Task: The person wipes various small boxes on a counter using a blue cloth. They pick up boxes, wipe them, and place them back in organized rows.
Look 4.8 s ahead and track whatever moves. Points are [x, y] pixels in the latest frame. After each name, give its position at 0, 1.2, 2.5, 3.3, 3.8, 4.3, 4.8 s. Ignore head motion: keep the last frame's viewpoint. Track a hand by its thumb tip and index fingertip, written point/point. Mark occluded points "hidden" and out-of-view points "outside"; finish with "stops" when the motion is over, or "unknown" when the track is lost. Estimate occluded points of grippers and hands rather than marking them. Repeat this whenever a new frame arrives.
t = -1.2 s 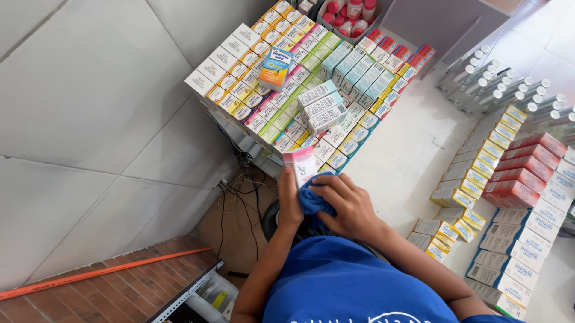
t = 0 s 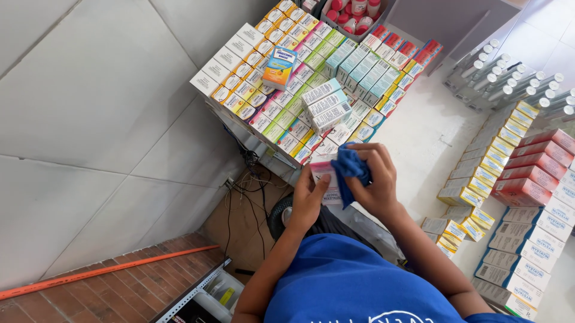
pink and white small box: [325, 182] [318, 167] [389, 164] [360, 165] [355, 167] [355, 166] [365, 166]
blue cloth: [351, 170] [324, 196] [397, 174] stops
left hand: [328, 178]/[321, 159] [304, 167]/[314, 160] [352, 193]/[344, 159] [335, 191]/[342, 175] [334, 188]/[342, 175] [334, 188]/[342, 176] [363, 210]/[380, 195]
right hand: [341, 169]/[350, 163] [322, 206]/[327, 191] [390, 175]/[411, 150] [357, 174]/[368, 157] [355, 179]/[362, 164] [354, 179]/[361, 165] [368, 225]/[364, 218]

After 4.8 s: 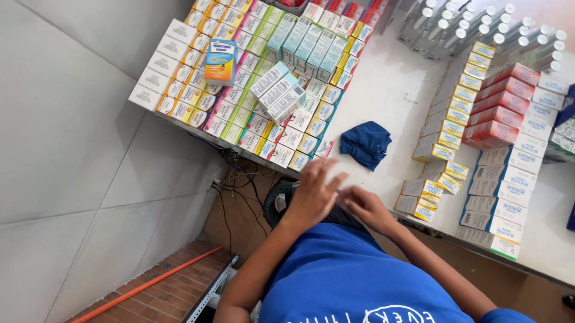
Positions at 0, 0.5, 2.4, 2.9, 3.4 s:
left hand: [336, 190]/[347, 172] [351, 190]/[375, 165] [364, 179]/[377, 166] [356, 187]/[369, 176] [346, 201]/[373, 169]
right hand: [346, 202]/[340, 196] [433, 232]/[433, 227] unknown

